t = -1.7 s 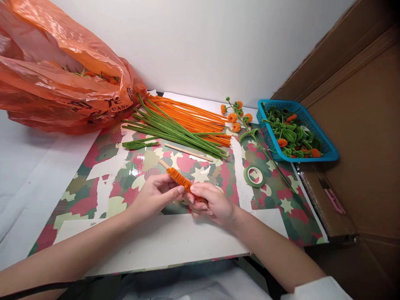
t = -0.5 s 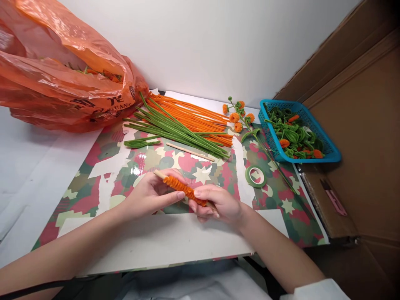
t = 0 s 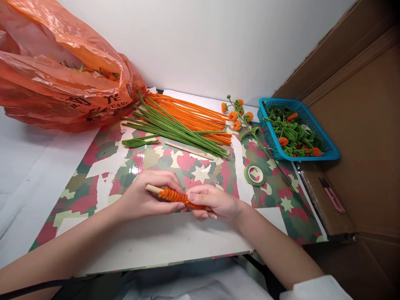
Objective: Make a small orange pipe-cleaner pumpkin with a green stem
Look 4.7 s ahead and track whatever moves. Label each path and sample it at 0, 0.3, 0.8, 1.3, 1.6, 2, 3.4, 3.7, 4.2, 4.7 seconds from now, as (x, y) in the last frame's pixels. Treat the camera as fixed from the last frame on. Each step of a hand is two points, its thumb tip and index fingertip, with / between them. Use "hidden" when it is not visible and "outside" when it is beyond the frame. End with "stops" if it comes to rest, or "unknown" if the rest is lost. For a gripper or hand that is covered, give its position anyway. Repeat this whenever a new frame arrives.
wooden stick wrapped with orange pipe cleaner: (181, 198) (179, 196) (187, 191) (192, 195) (187, 194) (188, 194) (187, 195) (186, 194) (187, 194) (188, 197)
left hand: (185, 202)/(184, 201) (185, 200)/(181, 200) (177, 189)/(178, 165) (185, 193)/(186, 192) (186, 194)/(182, 197) stops
right hand: (186, 195)/(186, 211) (185, 197)/(187, 207) (190, 187)/(188, 204) (187, 190)/(193, 203) (183, 196)/(194, 205) (183, 198)/(195, 205) (185, 199)/(195, 205) (184, 197)/(192, 205) (183, 199)/(193, 205) (189, 197)/(193, 205)

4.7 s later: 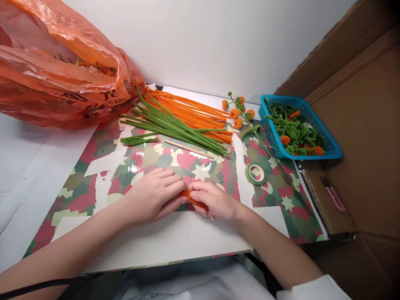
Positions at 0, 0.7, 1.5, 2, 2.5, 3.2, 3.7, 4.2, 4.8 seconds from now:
wooden stick wrapped with orange pipe cleaner: (188, 196) (188, 196) (187, 195) (186, 194) (185, 193) (190, 175) (190, 182) (191, 177) (192, 183)
left hand: (184, 194)/(180, 197) (183, 193)/(179, 198) (183, 193)/(177, 199) (184, 194)/(177, 199) (183, 193)/(176, 197) (168, 174)/(173, 174) (183, 182)/(182, 184) (177, 177)/(178, 180) (178, 180)/(186, 180)
right hand: (190, 196)/(193, 204) (191, 196)/(192, 205) (188, 197)/(192, 205) (184, 199)/(193, 205) (187, 195)/(192, 203) (207, 175)/(213, 187) (194, 184)/(195, 188) (201, 180)/(199, 182) (200, 181)/(199, 197)

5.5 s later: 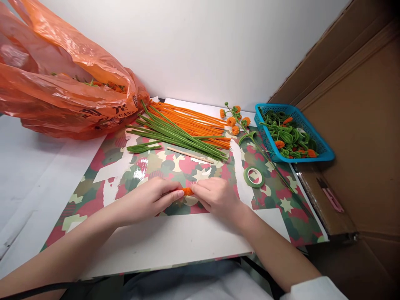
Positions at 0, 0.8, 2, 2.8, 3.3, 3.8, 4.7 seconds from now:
wooden stick wrapped with orange pipe cleaner: (188, 192) (192, 189) (194, 190) (191, 191) (191, 191) (192, 191) (193, 182)
left hand: (184, 191)/(173, 207) (186, 190)/(178, 199) (187, 189)/(184, 194) (188, 191)/(183, 196) (186, 191)/(182, 196) (187, 191)/(183, 195) (187, 187)/(185, 193)
right hand: (194, 190)/(192, 196) (193, 193)/(192, 197) (192, 193)/(190, 190) (193, 190)/(194, 201) (194, 191)/(194, 202) (195, 191)/(192, 199) (197, 183)/(192, 176)

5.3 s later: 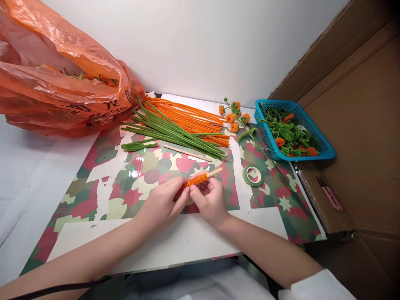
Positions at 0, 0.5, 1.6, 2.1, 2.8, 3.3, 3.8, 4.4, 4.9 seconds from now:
wooden stick wrapped with orange pipe cleaner: (194, 181) (195, 181) (196, 187) (188, 185) (192, 184) (194, 187) (195, 183) (197, 186) (198, 188)
left hand: (187, 189)/(184, 197) (189, 189)/(179, 198) (189, 189)/(181, 205) (186, 191)/(186, 187) (189, 189)/(189, 203) (189, 191)/(189, 207) (190, 186)/(181, 203) stops
right hand: (189, 189)/(192, 186) (189, 189)/(193, 186) (187, 192)/(188, 189) (190, 179)/(190, 183) (190, 183)/(188, 185) (190, 188)/(190, 189) (184, 193)/(192, 184) (179, 196)/(190, 193) (181, 198)/(195, 198)

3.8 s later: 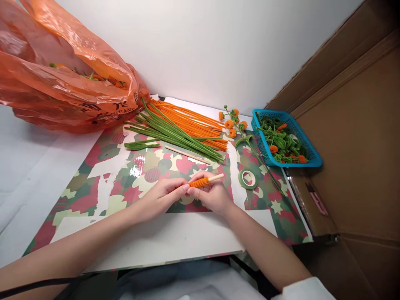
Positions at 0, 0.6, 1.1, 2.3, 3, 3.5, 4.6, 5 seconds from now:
wooden stick wrapped with orange pipe cleaner: (195, 183) (196, 186) (198, 188) (189, 178) (184, 183) (186, 185) (187, 175) (189, 183)
left hand: (190, 186)/(180, 202) (192, 187)/(180, 198) (194, 191)/(180, 200) (180, 182)/(185, 179) (182, 185)/(185, 185) (179, 186)/(178, 190) (169, 173)/(171, 177) (176, 179)/(176, 184)
right hand: (185, 192)/(192, 184) (179, 194)/(189, 193) (181, 196)/(194, 197) (202, 171)/(202, 176) (191, 187)/(192, 185) (192, 186)/(192, 185) (204, 175)/(214, 191) (194, 186)/(198, 191)

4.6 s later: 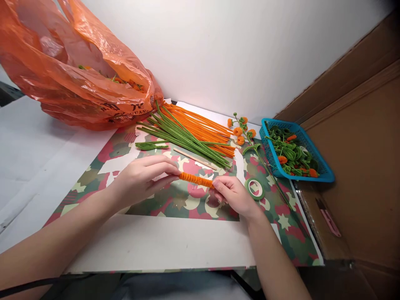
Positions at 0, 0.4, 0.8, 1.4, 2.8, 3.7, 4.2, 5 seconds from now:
wooden stick wrapped with orange pipe cleaner: (195, 179) (196, 188) (193, 189) (194, 189) (194, 195) stops
left hand: (177, 175)/(179, 180) (183, 182)/(183, 187) (189, 185)/(183, 191) (188, 189)/(185, 191) (189, 197)/(184, 201) (191, 198)/(182, 207) (190, 196)/(180, 207) (195, 196)/(180, 207)
right hand: (211, 180)/(220, 199) (200, 191)/(203, 197) (198, 190)/(196, 192) (198, 191)/(199, 199) (196, 196)/(194, 205) (194, 197)/(196, 202) (192, 198)/(193, 203) (195, 196)/(191, 196)

